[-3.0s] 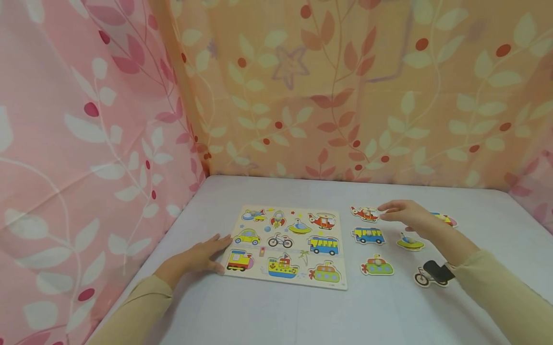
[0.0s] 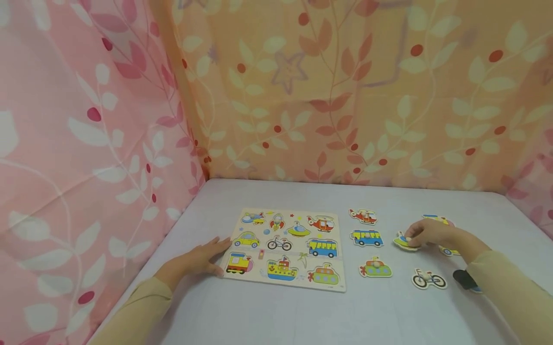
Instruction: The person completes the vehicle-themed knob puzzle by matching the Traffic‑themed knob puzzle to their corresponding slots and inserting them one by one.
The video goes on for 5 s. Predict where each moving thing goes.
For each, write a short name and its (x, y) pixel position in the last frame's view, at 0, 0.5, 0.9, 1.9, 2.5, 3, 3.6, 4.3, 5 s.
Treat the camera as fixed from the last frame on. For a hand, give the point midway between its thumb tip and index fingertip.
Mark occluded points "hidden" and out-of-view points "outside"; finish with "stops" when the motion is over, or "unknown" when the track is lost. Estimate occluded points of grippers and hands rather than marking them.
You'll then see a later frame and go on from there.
yellow and blue UFO puzzle piece: (406, 242) (402, 235) (394, 229) (374, 225) (358, 224) (343, 222) (326, 225) (308, 226) (298, 230)
right hand: (409, 245) (402, 237) (394, 232) (374, 227) (356, 226) (341, 223) (323, 227) (308, 228) (299, 231)

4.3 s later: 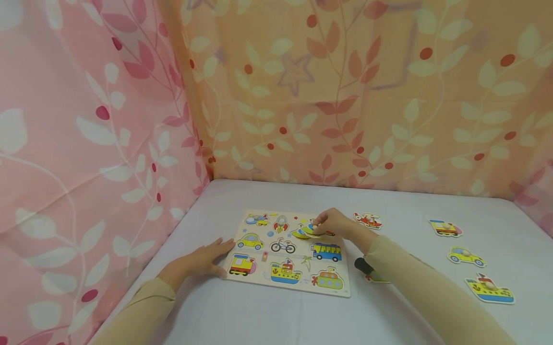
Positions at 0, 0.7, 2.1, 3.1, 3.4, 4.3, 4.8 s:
right hand: (313, 231) (303, 233) (345, 214) (368, 218) stops

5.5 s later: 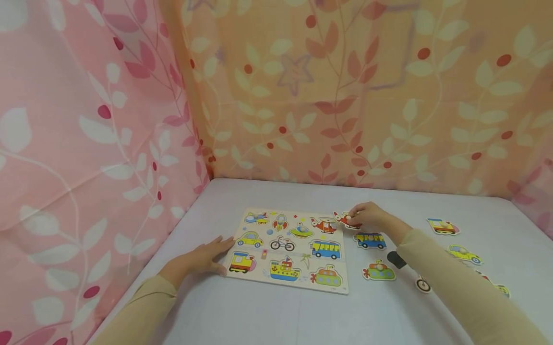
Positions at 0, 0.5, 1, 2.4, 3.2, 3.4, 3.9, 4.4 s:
red helicopter puzzle piece: (348, 220) (337, 223) (326, 224) stops
right hand: (347, 222) (336, 223) (329, 224) (336, 222) (384, 211) (396, 211) (428, 217) (456, 232)

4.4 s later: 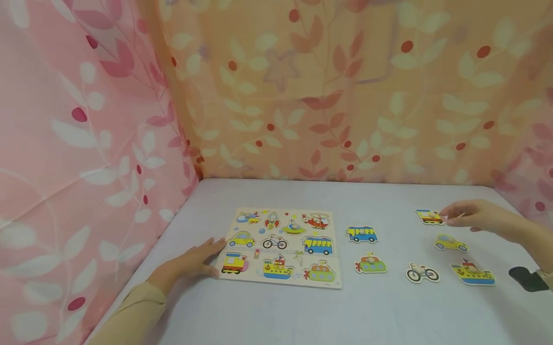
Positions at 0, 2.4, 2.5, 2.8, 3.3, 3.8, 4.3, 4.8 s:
yellow car puzzle piece: (450, 243) (451, 237) (449, 234) (441, 229) (425, 228) (411, 227) (392, 227) (374, 224)
right hand: (444, 222) (453, 237) (452, 234) (446, 229) (428, 229) (411, 230) (393, 228) (374, 224)

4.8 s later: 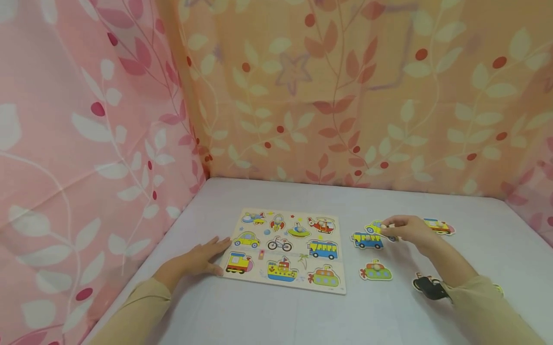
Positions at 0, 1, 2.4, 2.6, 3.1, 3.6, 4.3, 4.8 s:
yellow car puzzle piece: (380, 230) (346, 230) (301, 234) (296, 236) (281, 239) (268, 241) (249, 240) (246, 239)
right hand: (381, 230) (345, 231) (303, 235) (297, 237) (281, 240) (267, 243) (252, 243) (246, 241)

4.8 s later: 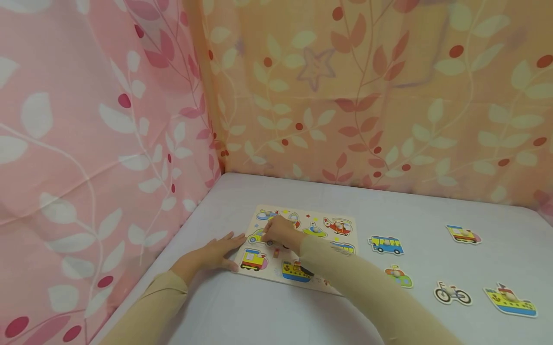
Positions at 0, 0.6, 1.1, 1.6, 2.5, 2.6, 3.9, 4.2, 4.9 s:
bicycle puzzle piece: (453, 294) (453, 294) (453, 294) (453, 294) (453, 294) (453, 294) (454, 292) (448, 281) (413, 251)
right hand: (261, 239) (266, 236) (294, 234) (330, 231) (404, 252) (410, 254) (449, 292) (444, 281) (411, 252)

